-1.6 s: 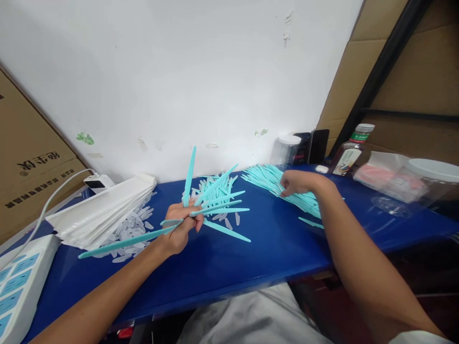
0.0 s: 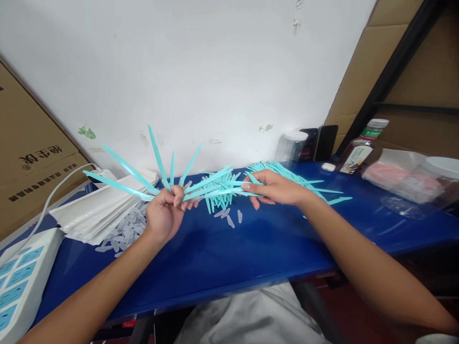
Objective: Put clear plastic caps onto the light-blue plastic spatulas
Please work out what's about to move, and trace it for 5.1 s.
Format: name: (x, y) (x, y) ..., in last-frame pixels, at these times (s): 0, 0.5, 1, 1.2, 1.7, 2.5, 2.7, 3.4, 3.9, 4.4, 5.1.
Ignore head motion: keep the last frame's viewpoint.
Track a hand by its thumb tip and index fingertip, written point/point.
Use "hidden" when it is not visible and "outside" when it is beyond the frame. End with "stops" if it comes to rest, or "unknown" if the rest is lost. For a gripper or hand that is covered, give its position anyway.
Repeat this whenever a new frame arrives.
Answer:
bunch of light-blue plastic spatulas: (171, 189) (169, 189) (175, 193) (177, 197) (181, 197) (175, 188) (178, 190) (178, 190) (178, 190) (183, 193) (176, 189)
light-blue plastic spatula: (222, 190) (221, 190) (222, 191) (223, 192) (224, 197) (229, 189) (224, 191) (222, 191) (222, 191) (215, 197) (221, 192)
left hand: (179, 198)/(174, 207) (180, 200)/(177, 208) (183, 203)/(182, 215) (185, 206)/(184, 219) (188, 212)/(187, 225) (178, 196)/(173, 200) (183, 198)/(179, 202) (184, 198)/(179, 202) (184, 199)/(180, 202) (189, 203)/(186, 209) (181, 199)/(174, 204)
right hand: (243, 190)/(255, 203) (241, 188)/(250, 197) (238, 192)/(252, 199) (239, 192)/(246, 198) (232, 201)/(236, 208) (251, 188)/(234, 183) (248, 191)/(231, 186) (249, 188)/(230, 185) (248, 188)/(230, 185) (239, 196)/(222, 193) (240, 194)/(250, 199)

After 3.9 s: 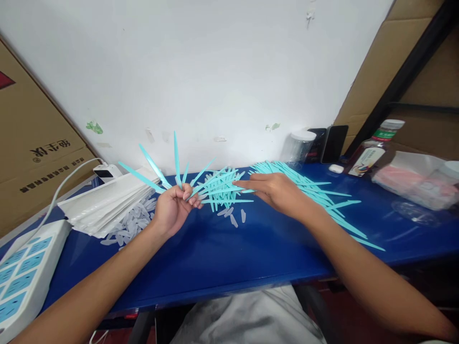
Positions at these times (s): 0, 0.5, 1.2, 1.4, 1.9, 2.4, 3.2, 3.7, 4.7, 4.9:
bunch of light-blue plastic spatulas: (182, 187) (188, 190) (180, 186) (186, 189) (188, 193) (189, 194) (189, 198) (189, 200) (196, 207) (197, 208)
light-blue plastic spatula: (227, 190) (219, 195) (225, 191) (228, 195) (228, 199) (230, 199) (236, 200) (238, 202) (229, 187) (231, 187)
left hand: (188, 196)/(184, 200) (194, 200)/(190, 206) (185, 196)/(179, 201) (190, 198)/(183, 203) (190, 200)/(179, 205) (191, 202)/(179, 208) (191, 208)/(180, 218) (191, 211)/(182, 220) (196, 220)/(188, 230) (196, 221)/(189, 233)
right hand: (254, 187)/(234, 184) (244, 195)/(226, 192) (245, 193)/(255, 199) (242, 196)/(242, 202) (240, 199)/(237, 202) (235, 203)/(234, 198) (234, 205)/(233, 207) (235, 207)/(231, 205) (244, 195)/(239, 200) (243, 197)/(234, 198)

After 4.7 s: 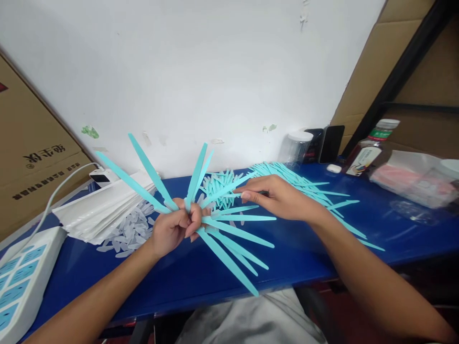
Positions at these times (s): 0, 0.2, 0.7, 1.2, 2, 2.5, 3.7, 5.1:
bunch of light-blue plastic spatulas: (194, 212) (195, 213) (195, 215) (198, 217) (201, 216) (196, 218) (209, 224) (214, 235)
light-blue plastic spatula: (227, 190) (229, 191) (232, 193) (234, 196) (231, 192) (234, 196) hidden hidden
left hand: (193, 226)/(185, 237) (193, 227)/(187, 239) (193, 228)/(189, 242) (196, 231)/(192, 247) (197, 230)/(189, 242) (196, 231)/(187, 247) (206, 231)/(210, 236) (211, 236)/(214, 245)
right hand: (242, 198)/(237, 203) (241, 201)/(232, 201) (243, 204)/(235, 203) (245, 208)/(236, 209) (234, 209)/(228, 205) (245, 209)/(250, 218) (292, 191)/(297, 188) (268, 168)/(276, 174)

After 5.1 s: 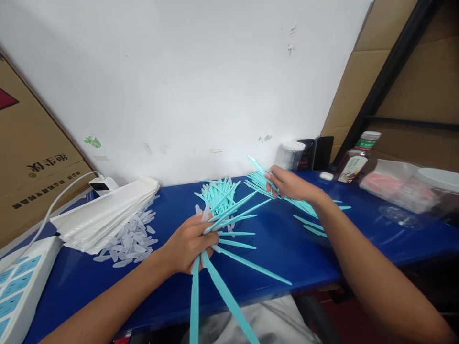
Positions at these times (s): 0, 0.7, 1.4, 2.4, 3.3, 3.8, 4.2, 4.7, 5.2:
bunch of light-blue plastic spatulas: (214, 241) (220, 247) (219, 248) (219, 247) (222, 247) stops
light-blue plastic spatula: (263, 171) (248, 177) (249, 194) (245, 177) (241, 203) (239, 205) (233, 211) stops
left hand: (211, 242)/(213, 251) (217, 254)/(216, 262) (216, 256)/(213, 265) (220, 261)/(217, 266) (223, 261)/(218, 265) (224, 263)/(218, 266) stops
right hand: (264, 176)/(271, 182) (249, 188)/(251, 194) (248, 201)/(244, 203) (250, 182)/(248, 187) (249, 203)/(238, 202) (246, 203)/(239, 202) (235, 215)/(228, 215) (264, 192)/(269, 191) (256, 192)/(258, 192)

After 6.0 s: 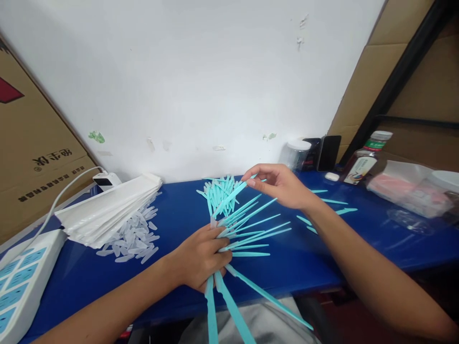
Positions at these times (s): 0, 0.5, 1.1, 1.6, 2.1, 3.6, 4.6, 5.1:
bunch of light-blue plastic spatulas: (227, 248) (228, 252) (228, 255) (222, 243) (209, 228) (204, 224) (183, 216) (171, 211)
light-blue plastic spatula: (229, 199) (228, 207) (220, 203) (227, 206) (210, 186) hidden hidden hidden
left hand: (229, 267)/(224, 265) (229, 270)/(224, 266) (231, 273)/(226, 268) (226, 256)/(219, 259) (215, 239)/(213, 246) (216, 237)/(212, 240) unknown
right hand: (248, 183)/(243, 182) (245, 188)/(239, 190) (229, 190)/(225, 176) (245, 186)/(248, 187) (257, 172)/(247, 172) (249, 213)/(236, 212) (224, 186)/(227, 192) (219, 175)/(226, 175)

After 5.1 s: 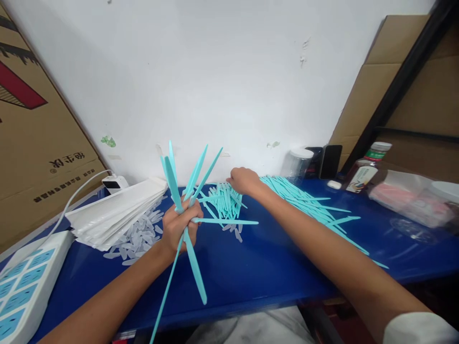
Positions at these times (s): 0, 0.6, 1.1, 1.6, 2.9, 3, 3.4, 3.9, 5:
right hand: (226, 181)/(232, 180) (214, 186)/(214, 178) (242, 178)/(248, 180) (225, 198)/(240, 203) (246, 187)/(262, 203) (245, 189)/(263, 203) (252, 187)/(256, 190) (244, 186)/(255, 189) unknown

